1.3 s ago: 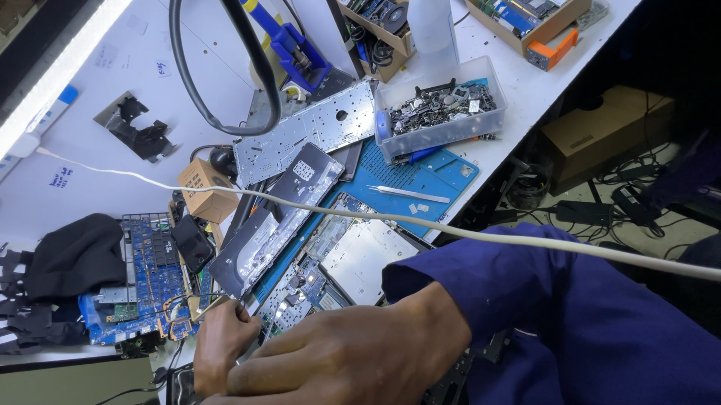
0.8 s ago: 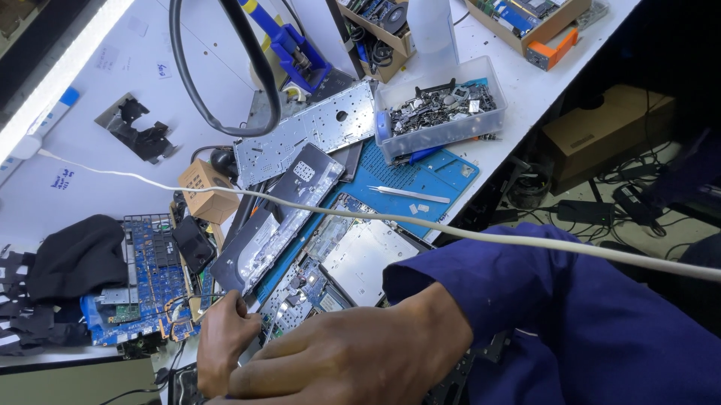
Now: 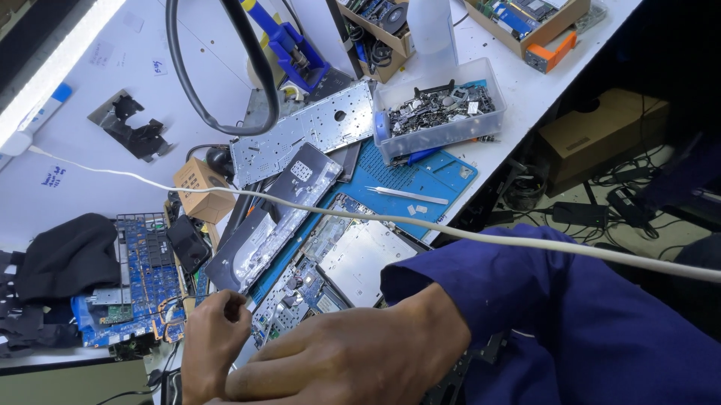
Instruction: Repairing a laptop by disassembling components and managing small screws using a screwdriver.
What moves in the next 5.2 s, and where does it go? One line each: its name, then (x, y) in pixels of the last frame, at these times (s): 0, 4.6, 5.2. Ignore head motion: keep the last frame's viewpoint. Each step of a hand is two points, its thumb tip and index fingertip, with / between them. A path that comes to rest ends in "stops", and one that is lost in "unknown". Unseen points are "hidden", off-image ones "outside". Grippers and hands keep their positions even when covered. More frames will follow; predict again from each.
long screwdriver with red handle: hidden (235, 377) outside
left hand: (242, 309)/(247, 306) (215, 372)/(234, 368) (186, 364)/(190, 361)

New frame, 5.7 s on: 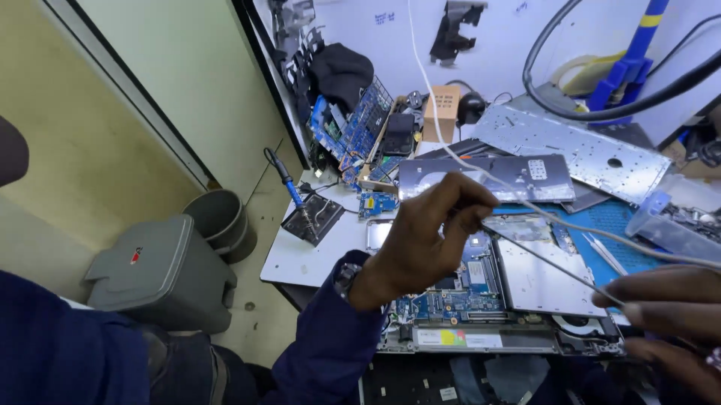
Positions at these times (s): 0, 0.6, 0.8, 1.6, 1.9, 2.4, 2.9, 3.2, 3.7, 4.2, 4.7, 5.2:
long screwdriver with red handle: (575, 279) (582, 284) (596, 286) (593, 296) (595, 299) (595, 303) (608, 295) (609, 299) (606, 301) (602, 300) (589, 292) (589, 288)
small cluster of screws: hidden (546, 267) (568, 281) (560, 292) (556, 296) (554, 298) (562, 288) (565, 291) (560, 294) (559, 291) (549, 281) (549, 279)
left hand: (483, 212)/(490, 206) (482, 233)/(496, 227) (439, 185)/(465, 184) (533, 308)/(553, 295) (537, 306)/(548, 295) (541, 310)/(546, 300) (535, 304)/(552, 283) (543, 308)/(551, 283) (548, 313)/(549, 294) (549, 308)/(542, 293) (533, 292)/(530, 281) (542, 288)/(529, 276)
right hand: (628, 347)/(612, 305) (662, 323)/(607, 278) outside/(645, 288) (691, 324)/(625, 290) (681, 325)/(618, 294) (666, 338)/(604, 300) (704, 320)/(626, 285) (709, 325)/(633, 288) (695, 322)/(620, 291) (686, 328)/(609, 288) (658, 318)/(601, 282) (666, 317)/(606, 286)

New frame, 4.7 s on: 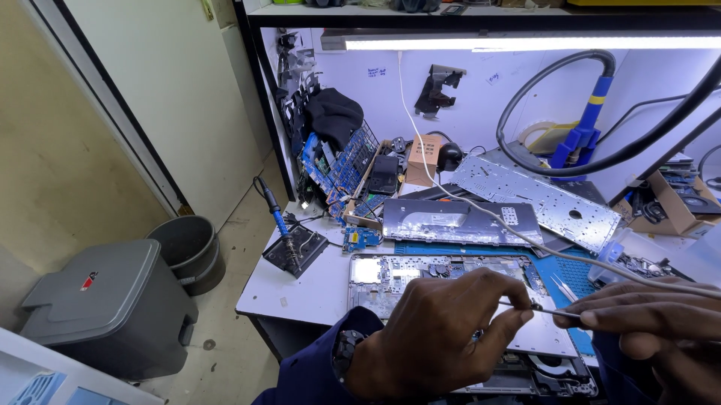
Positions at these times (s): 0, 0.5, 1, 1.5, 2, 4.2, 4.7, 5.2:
long screwdriver with red handle: (571, 316) (571, 313) (576, 304) (574, 309) (548, 295) (569, 304) (535, 300) (526, 335)
left hand: (525, 314)/(522, 303) (530, 312)/(520, 300) (530, 303)/(521, 296) (540, 311)/(525, 294) (522, 288)/(513, 272) (489, 258)/(502, 253) (481, 268)/(494, 262) (488, 260)/(489, 279)
right hand: (629, 343)/(578, 311) (637, 339)/(584, 313) (646, 322)/(592, 305) (637, 329)/(583, 309) (600, 345)/(561, 299) unknown

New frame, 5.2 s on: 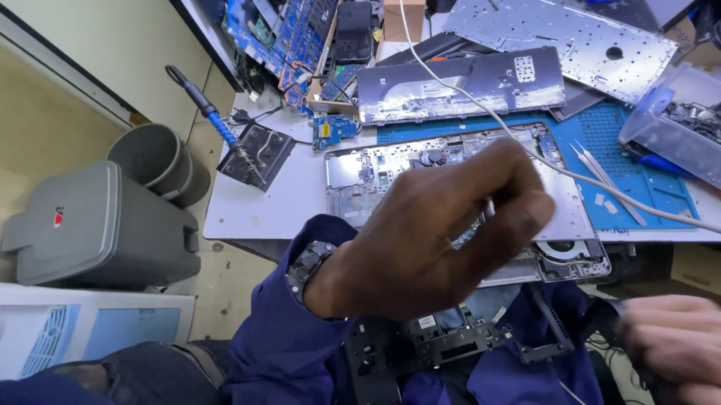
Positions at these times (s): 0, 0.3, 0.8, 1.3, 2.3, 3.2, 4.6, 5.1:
long screwdriver with red handle: (568, 281) (552, 282) (570, 290) (683, 254) (673, 271) (658, 271) stops
small cluster of screws: hidden hidden hidden (568, 260) (554, 254) stops
left hand: (537, 215)/(525, 227) (575, 247)/(574, 243) (580, 267)/(580, 265) (562, 245)/(577, 250) (533, 240)/(578, 243) (545, 243)/(583, 247) (552, 251)/(574, 249) (549, 256)/(579, 250)
right hand: (638, 360)/(670, 377) (545, 296)/(546, 325) (549, 280)/(561, 320) (612, 264)/(609, 266) (601, 271)/(588, 255) (602, 268)/(583, 260) (603, 270)/(582, 264) (596, 270)/(576, 263)

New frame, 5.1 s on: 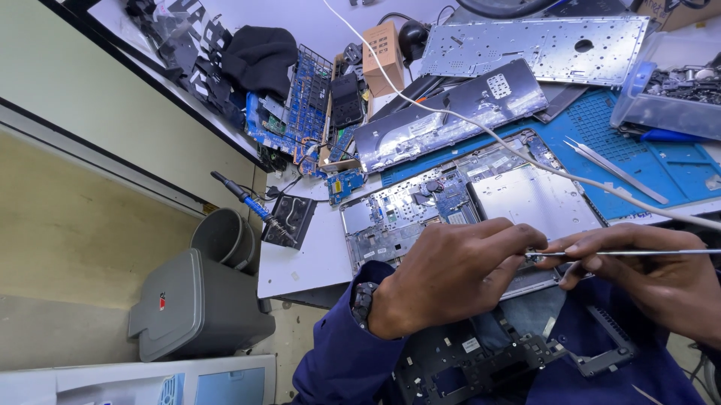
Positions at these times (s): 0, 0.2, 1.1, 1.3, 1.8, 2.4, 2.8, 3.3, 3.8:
long screwdriver with red handle: (636, 253) (637, 252) (635, 258) (634, 263) (639, 257) (648, 285) (654, 288) (686, 284) (559, 264)
clear plastic box of screws and parts: (675, 87) (675, 87) (675, 87) (675, 87) (675, 87) (675, 87) (675, 87) (675, 87) (707, 101)
left hand: (517, 257)/(539, 246) (517, 255)/(539, 246) (523, 257)/(538, 249) (518, 260)/(527, 251) (500, 241)/(537, 229) (551, 264)/(581, 242) (549, 263)/(583, 236) (530, 269)/(553, 262) (451, 251)/(425, 242)
right hand: (587, 260)/(568, 256) (588, 260)/(570, 255) (586, 262)/(569, 261) (584, 263)/(566, 265) (574, 266)/(552, 259) (562, 290)/(550, 280) (564, 287)/(547, 269) (570, 277)/(560, 264) (690, 153)/(704, 111)

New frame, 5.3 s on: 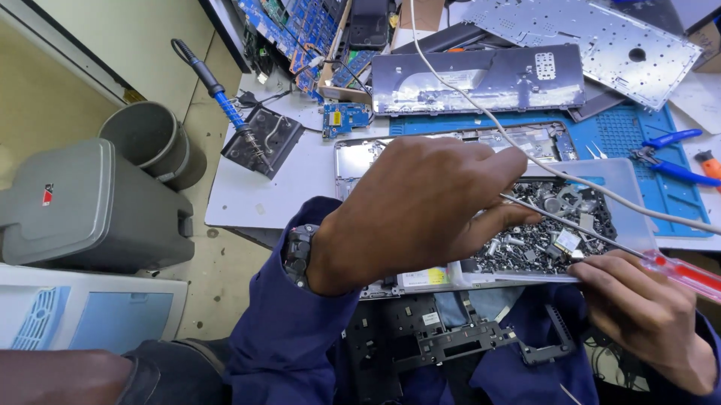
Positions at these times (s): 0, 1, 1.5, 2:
long screwdriver with red handle: (614, 244) (504, 299) (474, 314) hidden
right hand: (585, 289)/(576, 270) (643, 270)/(634, 237) (583, 232)/(539, 203) (558, 261)/(517, 233)

